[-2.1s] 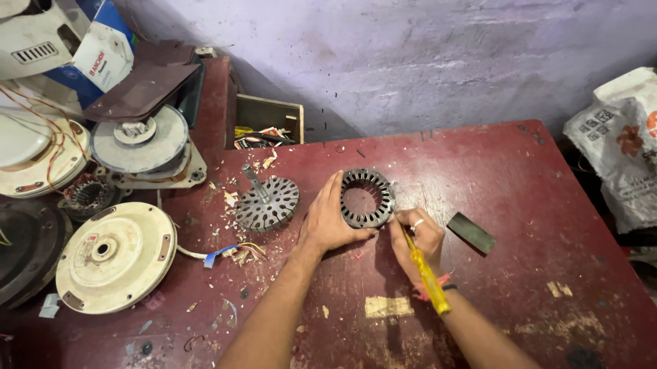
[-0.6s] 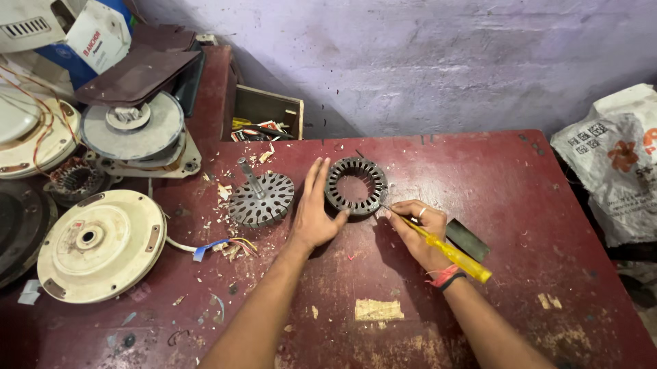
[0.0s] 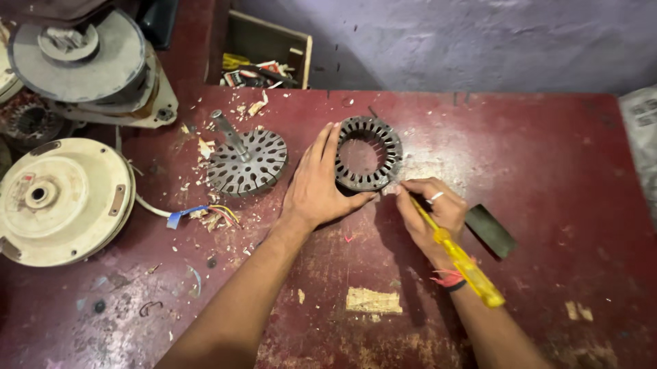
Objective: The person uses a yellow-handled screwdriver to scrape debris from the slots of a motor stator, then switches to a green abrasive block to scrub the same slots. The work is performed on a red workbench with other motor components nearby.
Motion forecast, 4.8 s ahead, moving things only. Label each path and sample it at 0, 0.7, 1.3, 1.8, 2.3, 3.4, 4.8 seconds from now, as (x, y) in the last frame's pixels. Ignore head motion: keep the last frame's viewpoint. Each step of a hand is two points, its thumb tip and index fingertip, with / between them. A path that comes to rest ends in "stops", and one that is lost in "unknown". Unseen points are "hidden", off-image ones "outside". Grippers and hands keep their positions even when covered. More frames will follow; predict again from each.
yellow-handled screwdriver: (446, 242) (459, 221) stops
left hand: (372, 197)/(332, 121) (368, 202)/(326, 129) stops
right hand: (401, 188)/(404, 184) (395, 183)/(396, 185) (394, 187)/(396, 188) (394, 187)/(394, 187) (393, 188)/(394, 189) (391, 186)/(391, 188) (392, 185)/(392, 184)

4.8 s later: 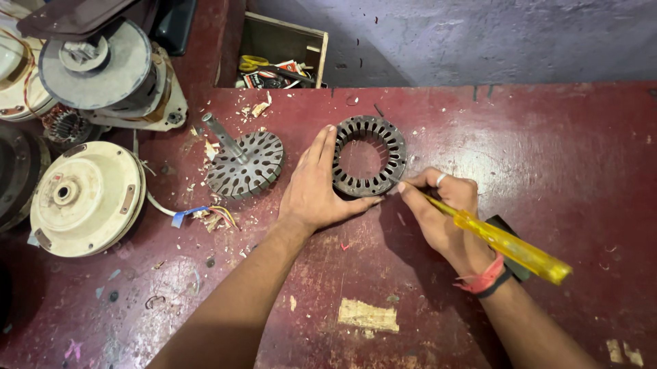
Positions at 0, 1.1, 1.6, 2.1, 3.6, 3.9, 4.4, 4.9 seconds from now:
right hand: (403, 183)/(403, 182) (400, 185)/(400, 187) (403, 184)/(402, 184) (403, 186)/(404, 186) (411, 184)/(411, 185) (416, 181)/(417, 182) stops

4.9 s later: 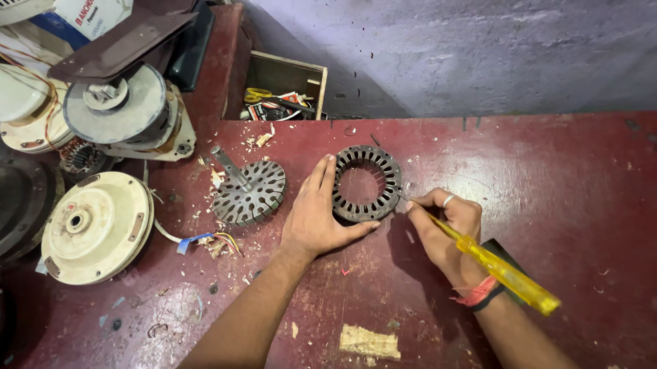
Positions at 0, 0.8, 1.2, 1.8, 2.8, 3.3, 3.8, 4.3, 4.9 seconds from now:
yellow-handled screwdriver: (472, 249) (473, 245) (461, 265) (447, 266) (446, 257) (443, 260) (449, 250) stops
right hand: (413, 209)/(413, 208) (412, 206)/(412, 207) (404, 206)/(407, 206) (402, 204)/(406, 204) stops

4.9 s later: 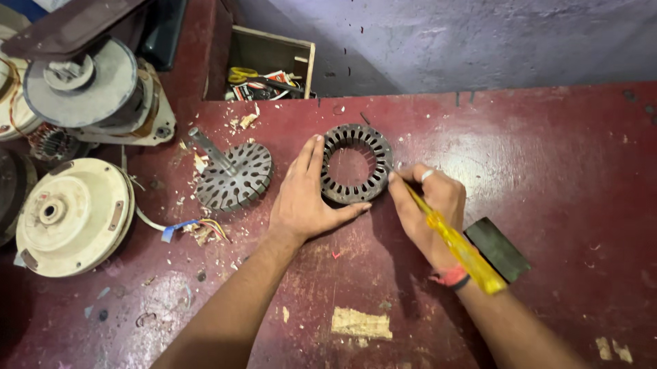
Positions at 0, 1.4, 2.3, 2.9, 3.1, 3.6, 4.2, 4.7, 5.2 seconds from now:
yellow-handled screwdriver: (440, 225) (431, 249) (431, 248) (652, 252) (605, 206) (572, 242) stops
green abrasive block: (497, 251) (497, 251) (497, 251) (497, 251) (497, 251) (497, 251) (493, 222) (381, 183) (379, 175)
right hand: (396, 179)/(399, 180) (389, 185)/(397, 185) (390, 184)/(396, 184) (565, 212)/(553, 205) (590, 217)/(595, 217) (556, 244)/(583, 232) (482, 237)/(501, 218) (406, 191)/(398, 181) (403, 188)/(378, 176)

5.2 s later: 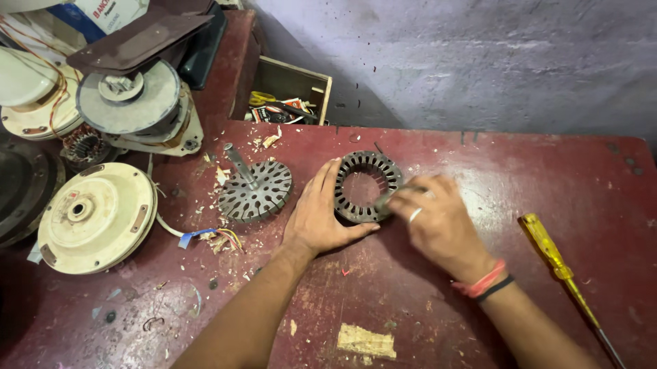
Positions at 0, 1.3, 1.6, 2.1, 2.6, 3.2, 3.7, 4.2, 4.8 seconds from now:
green abrasive block: (390, 202) (404, 181) (406, 181) (404, 184) (393, 197) (390, 203) (396, 194) (404, 183) (407, 181)
right hand: (410, 216)/(388, 203) (388, 215)/(390, 200) (387, 217)/(391, 203) (385, 225)/(386, 207) (379, 228)/(377, 209) (381, 229)/(382, 209) (384, 224)/(387, 207) stops

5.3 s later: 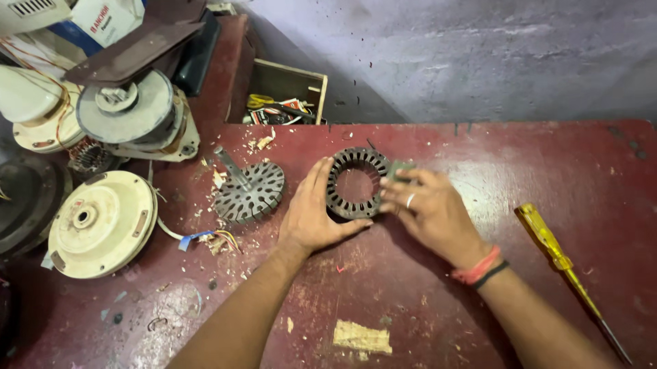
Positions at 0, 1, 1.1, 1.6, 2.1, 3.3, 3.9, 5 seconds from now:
green abrasive block: (397, 176) (387, 198) (394, 186) (383, 195) (396, 180) (388, 194) (384, 195) (382, 199)

